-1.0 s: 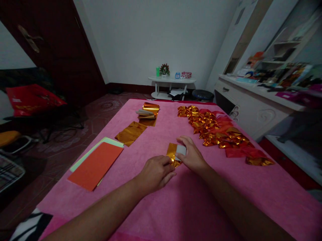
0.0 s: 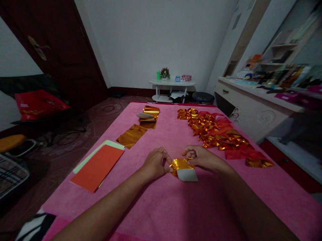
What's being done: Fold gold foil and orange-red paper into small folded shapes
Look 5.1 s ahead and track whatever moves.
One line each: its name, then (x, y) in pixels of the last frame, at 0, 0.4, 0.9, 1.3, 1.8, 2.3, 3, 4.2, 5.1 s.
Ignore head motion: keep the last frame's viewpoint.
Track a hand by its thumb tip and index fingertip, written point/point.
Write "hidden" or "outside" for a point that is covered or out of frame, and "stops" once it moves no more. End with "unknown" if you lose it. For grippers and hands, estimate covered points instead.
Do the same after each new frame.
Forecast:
gold foil paper piece with white backing: (183, 169) (181, 172) (175, 174) (177, 173) (177, 167) (173, 172) (169, 164) (169, 159) (168, 160)
left hand: (172, 170)/(171, 163) (171, 163)/(171, 164) (169, 156)/(168, 156) (176, 155)/(173, 151) (174, 157)/(171, 159) (174, 152)/(172, 155) (175, 151)/(177, 150) (165, 168)/(166, 171) (163, 167)/(162, 170)
right hand: (189, 164)/(184, 157) (176, 160)/(180, 165) (174, 159)/(180, 164) (172, 161)/(174, 164) (173, 155)/(176, 159) (170, 160)/(171, 162) (179, 158)/(176, 159) (174, 169)/(173, 166) (174, 164)/(174, 168)

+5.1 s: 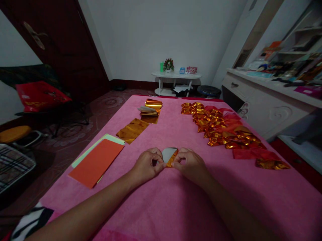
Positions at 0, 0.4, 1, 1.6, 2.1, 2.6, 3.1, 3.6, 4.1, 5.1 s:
gold foil paper piece with white backing: (170, 157) (170, 158) (170, 157) (170, 156) (173, 163) (172, 160) (172, 160) (173, 159) stops
left hand: (165, 165)/(163, 168) (164, 165)/(163, 169) (164, 166)/(170, 165) (161, 165)/(167, 165) (160, 167)/(170, 166) (170, 181)/(176, 173) (174, 178)/(177, 171) (172, 171)/(177, 171) (172, 168)/(175, 170) (170, 165)/(169, 167)
right hand: (176, 162)/(176, 166) (176, 161)/(177, 166) (176, 162)/(176, 164) (173, 164)/(170, 168) (177, 160)/(179, 164) (184, 163)/(177, 167) (184, 167)/(177, 169) (186, 168)/(177, 170) (182, 167)/(178, 169) (179, 166)/(178, 169)

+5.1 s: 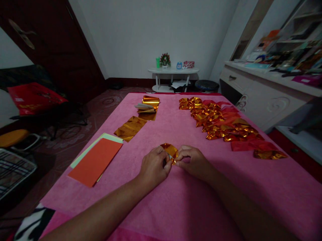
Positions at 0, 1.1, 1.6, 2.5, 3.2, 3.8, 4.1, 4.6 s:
gold foil paper piece with white backing: (171, 153) (169, 151) (167, 153) (172, 154) (173, 151) (173, 150) (172, 150) (171, 141)
left hand: (169, 160)/(168, 162) (170, 161)/(174, 159) (157, 148)/(165, 144) (164, 158)/(171, 155) (168, 156)/(170, 156) (166, 150)/(163, 152) (166, 149)/(165, 146) (169, 136)/(171, 142)
right hand: (177, 161)/(177, 164) (176, 159)/(175, 162) (176, 164)/(172, 164) (184, 158)/(183, 162) (182, 154)/(180, 158) (181, 151)/(184, 155) (180, 151)/(181, 149) (176, 139)/(176, 142)

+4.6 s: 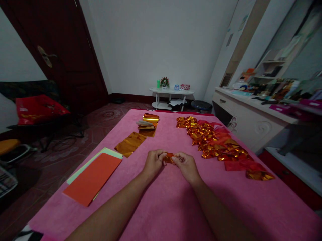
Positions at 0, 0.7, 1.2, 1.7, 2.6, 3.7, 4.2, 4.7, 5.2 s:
left hand: (167, 153)/(169, 159) (165, 152)/(165, 150) (167, 155)/(170, 156) (167, 155)/(167, 154) (169, 153)/(166, 148) (168, 153)/(165, 144) stops
right hand: (173, 156)/(174, 160) (179, 154)/(177, 155) (182, 152)/(182, 154) (177, 154)/(178, 158) (173, 157)/(171, 155) (173, 156)/(170, 160) (172, 157)/(169, 159) stops

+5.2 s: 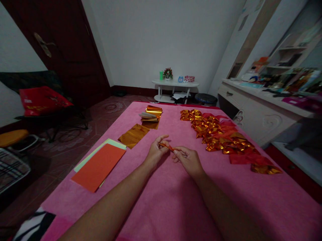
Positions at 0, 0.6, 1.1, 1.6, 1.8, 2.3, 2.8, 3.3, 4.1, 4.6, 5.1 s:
gold foil paper piece with white backing: (171, 149) (171, 149) (171, 149) (172, 150) (172, 149) (170, 142) (171, 145) (174, 149) (174, 151) stops
left hand: (170, 149)/(170, 136) (169, 150)/(169, 137) (171, 148)/(170, 137) (168, 152)/(171, 139) (170, 150)/(171, 139) (174, 145)/(169, 135) (172, 147)/(169, 138) (174, 151)/(174, 146) (170, 149)/(166, 151) (170, 148)/(165, 152) (172, 147)/(169, 155)
right hand: (175, 151)/(172, 149) (173, 152)/(172, 149) (174, 151)/(172, 149) (173, 153)/(171, 149) (173, 152)/(171, 148) (176, 150)/(172, 143) (176, 151)/(172, 143) (177, 150)/(174, 144) (180, 149)/(181, 152) stops

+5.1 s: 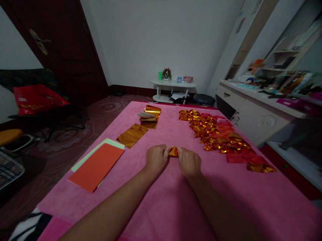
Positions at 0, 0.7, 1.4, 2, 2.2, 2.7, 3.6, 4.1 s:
gold foil paper piece with white backing: (173, 152) (172, 153) (170, 150) (174, 152) (172, 151) (173, 150) (193, 111) hidden
left hand: (170, 147)/(168, 154) (169, 144)/(166, 155) (166, 142)/(164, 153) (169, 144)/(166, 155) (166, 141)/(164, 153) (168, 142)/(164, 154) (163, 136)/(167, 146) (165, 139)/(167, 147)
right hand: (180, 148)/(180, 154) (177, 149)/(177, 155) (179, 148)/(178, 155) (182, 147)/(178, 155) (180, 148)/(178, 157) (181, 147)/(177, 154) (193, 117)/(191, 116) (171, 142)/(166, 140)

